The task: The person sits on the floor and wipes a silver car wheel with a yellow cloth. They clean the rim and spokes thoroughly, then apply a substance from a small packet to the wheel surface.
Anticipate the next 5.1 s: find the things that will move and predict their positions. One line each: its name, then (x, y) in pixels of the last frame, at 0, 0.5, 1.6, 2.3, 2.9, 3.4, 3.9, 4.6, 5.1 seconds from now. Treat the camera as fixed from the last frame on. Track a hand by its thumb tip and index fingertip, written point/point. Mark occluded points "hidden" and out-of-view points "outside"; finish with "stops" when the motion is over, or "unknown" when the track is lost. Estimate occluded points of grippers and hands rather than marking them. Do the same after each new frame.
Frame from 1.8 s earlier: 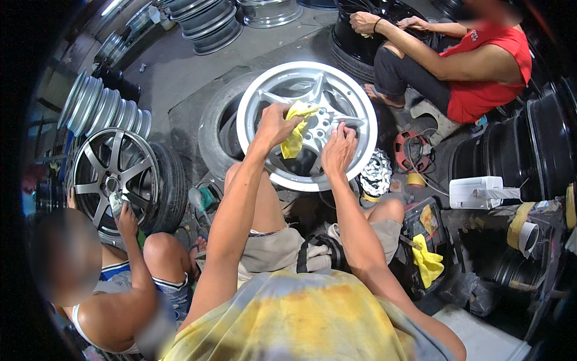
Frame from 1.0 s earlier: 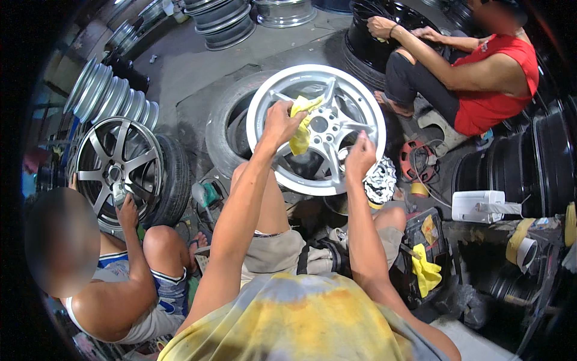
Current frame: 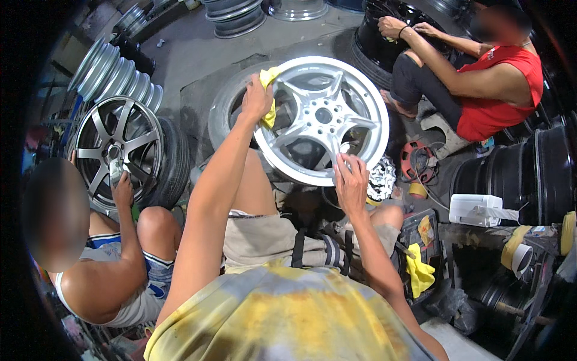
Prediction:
small dark sandpaper piece: (345, 161) (351, 154) (347, 162) (343, 143) (342, 142) (345, 147) (347, 142) (351, 151) (350, 145)
right hand: (337, 169)/(340, 157) (362, 152)/(355, 149) (342, 161)/(344, 154) (340, 151)/(339, 143) (338, 147)/(337, 139) (341, 158)/(339, 150) (346, 140)/(344, 134) (339, 147)/(341, 151) (338, 143)/(341, 148)

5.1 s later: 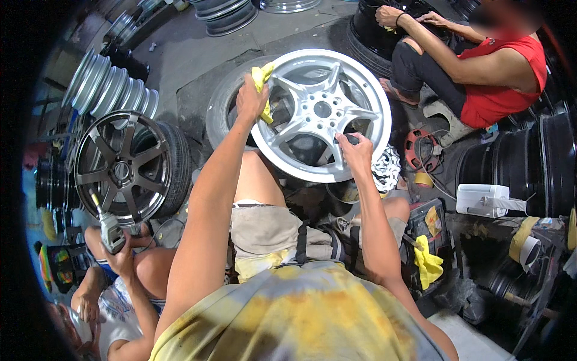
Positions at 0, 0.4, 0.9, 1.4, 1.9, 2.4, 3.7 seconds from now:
yellow cloth: (263, 88) (264, 90) (264, 88) (267, 89) (264, 89) (264, 89) (290, 147)
small dark sandpaper piece: (352, 139) (352, 145) (353, 138) (355, 148) (351, 136) (351, 150) (375, 181)
left hand: (267, 86)/(252, 82) (267, 87)/(252, 83) (268, 86)/(253, 81) (270, 87)/(256, 83) (268, 87)/(254, 84) (267, 84)/(252, 82) (281, 152)/(277, 145)
right hand: (339, 138)/(343, 142) (340, 142)/(344, 147) (340, 139)/(342, 144) (342, 142)/(346, 147) (338, 135)/(345, 138) (338, 147)/(346, 151) (366, 178)/(366, 173)

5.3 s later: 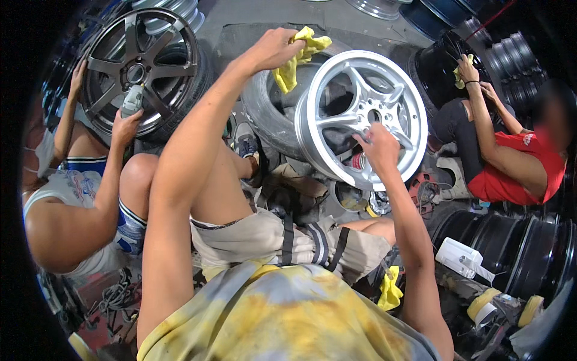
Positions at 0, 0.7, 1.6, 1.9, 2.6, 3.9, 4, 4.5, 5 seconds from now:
yellow cloth: (296, 60) (283, 81) (279, 112) (280, 124) (286, 119) (287, 85) (291, 84) (311, 56) (310, 54)
small dark sandpaper piece: (368, 135) (372, 171) (396, 166) (398, 180) (393, 180) (333, 169) (322, 158) (310, 143) (311, 144)
left hand: (304, 44)/(298, 45) (307, 58)/(306, 55) (313, 101)/(301, 100) (315, 116)/(300, 114) (314, 107)/(302, 104) (326, 57)/(299, 61) stops
right hand: (353, 138)/(366, 138) (363, 167)/(376, 171) (393, 164)/(395, 161) (395, 177)/(395, 174) (393, 189)/(391, 177) (332, 174)/(333, 164) (320, 166)/(320, 154) (314, 154)/(308, 144) (315, 155)/(309, 142)

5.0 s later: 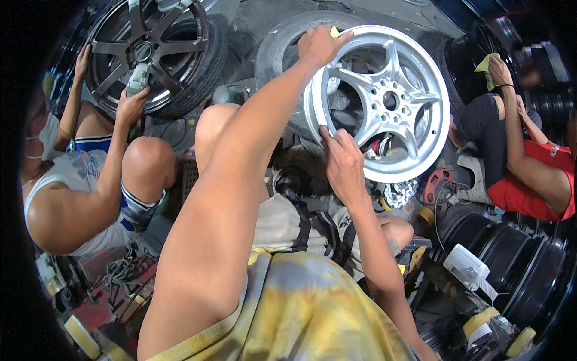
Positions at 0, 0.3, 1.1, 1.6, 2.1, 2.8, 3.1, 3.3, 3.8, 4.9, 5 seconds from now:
yellow cloth: (334, 32) (335, 33) (336, 35) (334, 33) (333, 34) (332, 35) (335, 35) (306, 59) (330, 106) (320, 84) (343, 126)
small dark sandpaper piece: (328, 132) (329, 132) (325, 126) (328, 133) (326, 129) (346, 153) (329, 86) (359, 169) (403, 179) (399, 184) (400, 186)
left hand: (354, 37)/(328, 39) (353, 37)/(328, 38) (354, 39)/(330, 39) (353, 39)/(329, 41) (354, 39)/(328, 39) (353, 38)/(329, 41) (354, 37)/(330, 37) (345, 32)/(323, 24) (317, 128)/(332, 107) (309, 93)/(315, 90) (335, 120)/(344, 117)
right hand: (332, 144)/(326, 129) (334, 146)/(326, 131) (330, 146)/(324, 131) (332, 146)/(324, 132) (331, 143)/(324, 129) (339, 163)/(339, 145) (322, 105)/(323, 91) (353, 176)/(353, 162) (397, 184)/(402, 172) (391, 188)/(397, 177) (393, 190)/(400, 179)

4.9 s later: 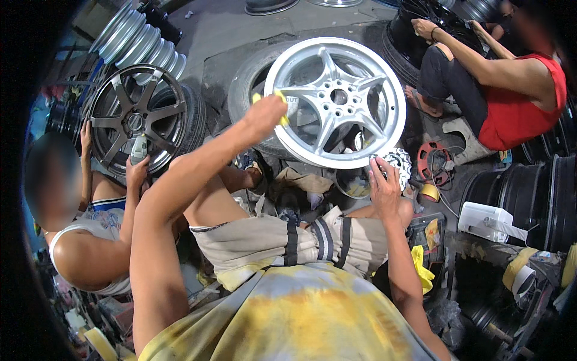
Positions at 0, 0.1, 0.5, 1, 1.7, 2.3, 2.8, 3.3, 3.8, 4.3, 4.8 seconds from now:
yellow cloth: (279, 106) (308, 134) (327, 111) (342, 130) (379, 127) (277, 55) (276, 66) (272, 67) (267, 70) (260, 75) (257, 79)
small dark sandpaper piece: (379, 166) (381, 167) (378, 167) (378, 167) (379, 168) (374, 153) (348, 129) (350, 131) (341, 130) (353, 135) (346, 134)
left hand: (272, 117)/(277, 113) (299, 130)/(307, 126) (317, 131)/(329, 116) (333, 142)/(340, 130) (366, 127)/(375, 119) (275, 56)/(274, 42) (280, 58)/(272, 45) (286, 63)/(268, 52) (280, 64)/(260, 53) (274, 67)/(256, 59) (273, 70)/(257, 62)
right hand: (373, 173)/(374, 160) (376, 174)/(377, 161) (373, 174)/(374, 161) (371, 173)/(374, 160) (373, 173)/(374, 160) (368, 154)/(368, 143) (349, 136)/(346, 125) (350, 136)/(348, 124) (337, 135)/(339, 125) (353, 131)/(353, 129) (337, 128)/(339, 134)

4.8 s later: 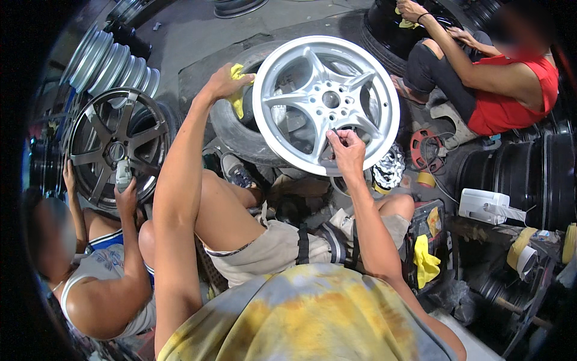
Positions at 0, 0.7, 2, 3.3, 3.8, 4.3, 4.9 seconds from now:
yellow cloth: (237, 89) (244, 88) (253, 82) (252, 88) (254, 89) (253, 89) (270, 54)
small dark sandpaper piece: (339, 136) (355, 143) (338, 145) (334, 133) (335, 140) (335, 134) (333, 135)
left hand: (254, 77)/(235, 70) (261, 73)/(244, 72) (272, 73)/(251, 67) (271, 70)/(253, 69) (274, 73)/(255, 70) (273, 74)/(255, 72) (281, 50)/(261, 51)
right hand: (330, 131)/(332, 137) (344, 142)/(349, 142) (331, 141)/(331, 134) (331, 136)/(331, 131) (330, 139)/(331, 133) (332, 136)/(332, 130) (328, 134)/(328, 130)

